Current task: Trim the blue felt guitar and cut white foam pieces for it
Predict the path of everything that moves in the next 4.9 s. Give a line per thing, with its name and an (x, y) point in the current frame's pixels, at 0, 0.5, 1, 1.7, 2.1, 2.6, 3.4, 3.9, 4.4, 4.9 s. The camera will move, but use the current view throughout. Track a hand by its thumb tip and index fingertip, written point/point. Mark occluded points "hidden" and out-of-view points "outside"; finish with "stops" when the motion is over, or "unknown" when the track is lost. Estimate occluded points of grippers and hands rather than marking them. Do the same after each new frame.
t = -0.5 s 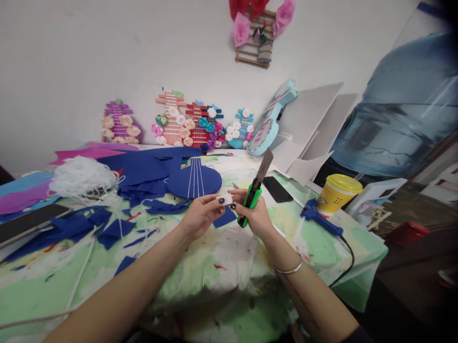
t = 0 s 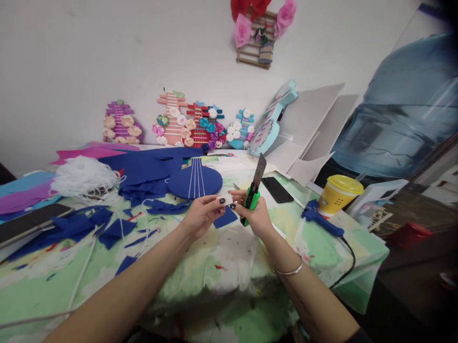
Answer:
green and black utility knife: (253, 191) (230, 202) (231, 201) stops
small white foam piece: (228, 199) (214, 198) (214, 197) (214, 197) (213, 197) (214, 194) (218, 197) stops
left hand: (224, 200)/(225, 198) (216, 195)/(215, 196) (214, 193)/(214, 196) (215, 194)/(215, 195) (214, 194)/(214, 195) (212, 196)/(210, 199) (216, 198)/(216, 200) (213, 197)/(211, 204) (220, 201)/(220, 204) (214, 198)/(213, 204)
right hand: (232, 205)/(230, 194) (226, 209)/(237, 212) (229, 206)/(240, 213) stops

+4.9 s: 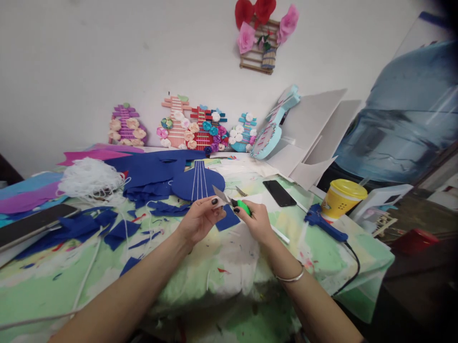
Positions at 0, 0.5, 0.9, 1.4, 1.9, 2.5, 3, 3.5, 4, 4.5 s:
green and black utility knife: (237, 204) (251, 196) (253, 196) (234, 207) stops
left hand: (218, 201)/(217, 206) (223, 201)/(223, 200) (225, 203)/(225, 201) (219, 198)/(219, 199) (219, 200)/(219, 201) (215, 197)/(214, 199) (220, 203)/(219, 205) (219, 202)/(217, 207) (220, 202)/(220, 207) (224, 205)/(224, 209)
right hand: (234, 207)/(244, 217) (241, 200)/(245, 209) (239, 205)/(238, 206) (234, 209)/(243, 219) stops

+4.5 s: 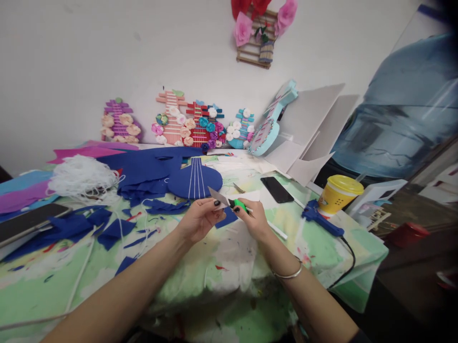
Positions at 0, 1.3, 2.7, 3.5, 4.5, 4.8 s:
green and black utility knife: (233, 203) (249, 192) (258, 193) (255, 194) (251, 198) (252, 198)
small white foam piece: (223, 204) (224, 201) (229, 208) (229, 211) (232, 205) (233, 206)
left hand: (221, 202)/(221, 206) (222, 202)/(224, 203) (232, 212)/(232, 214) (232, 214)/(233, 213) (230, 211)/(231, 195) (229, 211)/(234, 203)
right hand: (233, 206)/(241, 216) (241, 196)/(243, 205) (238, 210)/(236, 206) (236, 212)/(237, 208) (237, 208)/(239, 204) (237, 208)/(239, 204)

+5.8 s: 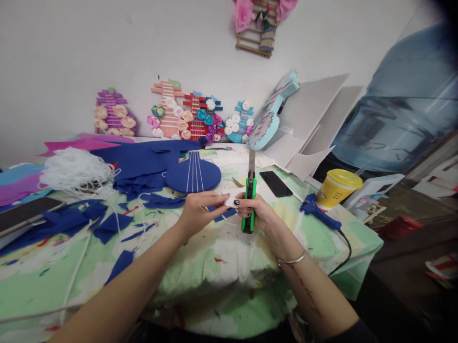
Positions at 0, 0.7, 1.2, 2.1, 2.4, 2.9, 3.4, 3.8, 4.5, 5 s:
green and black utility knife: (250, 192) (255, 186) (258, 184) (245, 188) (237, 189) (229, 197) (230, 199) stops
small white foam piece: (232, 200) (232, 194) (231, 193) (223, 194) (225, 198) (211, 183) (213, 184) (213, 185) (213, 186) (214, 189)
left hand: (228, 205)/(233, 198) (231, 202)/(228, 184) (228, 194)/(226, 191) (222, 194)/(221, 195) (222, 195)/(219, 197) (211, 184)/(209, 185) (212, 186)/(211, 190) (214, 188)/(212, 190) (214, 188)/(213, 194) (213, 190)/(211, 196)
right hand: (235, 203)/(238, 202) (236, 196)/(239, 195) (231, 195)/(235, 193) (224, 201)/(228, 192) (221, 203)/(226, 196) (229, 201)/(239, 210) stops

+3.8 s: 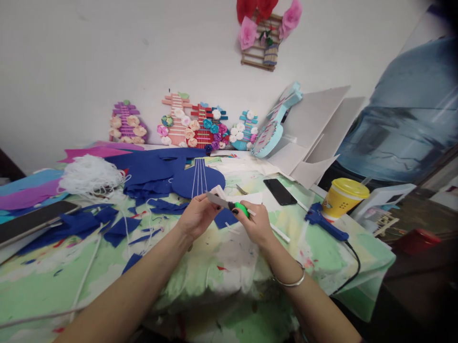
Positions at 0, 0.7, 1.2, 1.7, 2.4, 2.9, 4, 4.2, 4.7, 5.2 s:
green and black utility knife: (233, 206) (234, 206) (236, 206) (235, 206) (237, 206) (238, 205) (246, 201) (247, 200) (249, 198) (256, 196)
small white foam piece: (218, 192) (217, 193) (218, 196) (224, 205) (223, 207) (222, 206) (232, 210) (233, 211) (233, 207) (234, 205)
left hand: (218, 195)/(216, 197) (218, 196)/(217, 201) (217, 198)/(215, 203) (224, 206)/(224, 207) (222, 205)/(222, 209) (221, 204)/(219, 211) (234, 216)/(233, 219) (234, 216)/(232, 222) (237, 214)/(237, 206) (236, 203)/(240, 209)

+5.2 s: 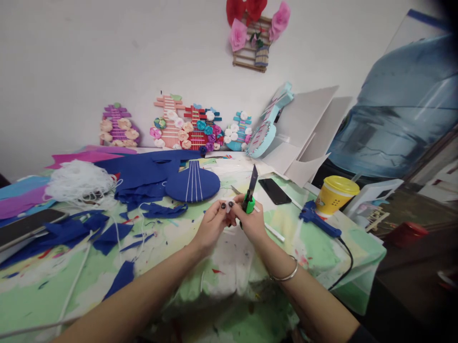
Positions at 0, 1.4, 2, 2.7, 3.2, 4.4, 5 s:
green and black utility knife: (249, 196) (251, 196) (232, 207) stops
small white foam piece: (228, 207) (230, 207) (214, 202) stops
left hand: (229, 204)/(233, 211) (228, 206)/(233, 209) (217, 199)/(217, 203) (215, 196)/(217, 198) (214, 196)/(216, 199) (216, 201)/(216, 206) (214, 201)/(212, 210)
right hand: (230, 203)/(235, 203) (227, 212)/(230, 205) (230, 210)/(241, 217) stops

